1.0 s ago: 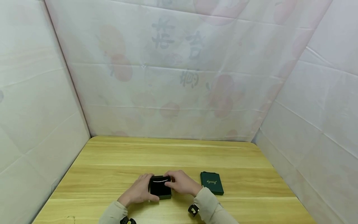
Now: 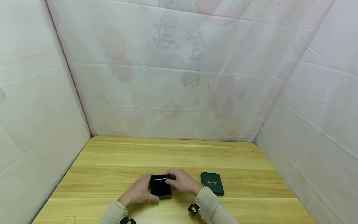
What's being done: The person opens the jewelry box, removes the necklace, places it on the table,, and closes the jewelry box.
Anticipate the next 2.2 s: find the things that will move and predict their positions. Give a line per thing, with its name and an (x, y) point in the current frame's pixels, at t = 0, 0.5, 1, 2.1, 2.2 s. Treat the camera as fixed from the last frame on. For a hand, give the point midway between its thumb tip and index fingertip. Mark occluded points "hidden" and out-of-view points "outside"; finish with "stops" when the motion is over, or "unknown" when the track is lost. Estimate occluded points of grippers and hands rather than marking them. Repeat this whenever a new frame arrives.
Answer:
thin silver necklace: (161, 179) (161, 177) (162, 177) (165, 173) (165, 173)
right hand: (169, 181) (169, 179) (170, 179) (173, 174) (174, 174)

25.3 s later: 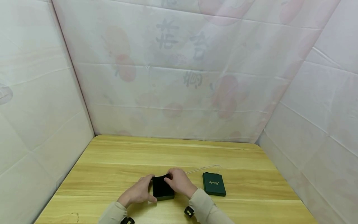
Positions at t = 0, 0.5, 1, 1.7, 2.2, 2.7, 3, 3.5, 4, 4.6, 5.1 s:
right hand: (170, 180) (170, 181) (170, 182) (171, 183) (171, 186) (171, 188) (170, 189) (170, 191) (170, 192) (169, 192) (171, 189)

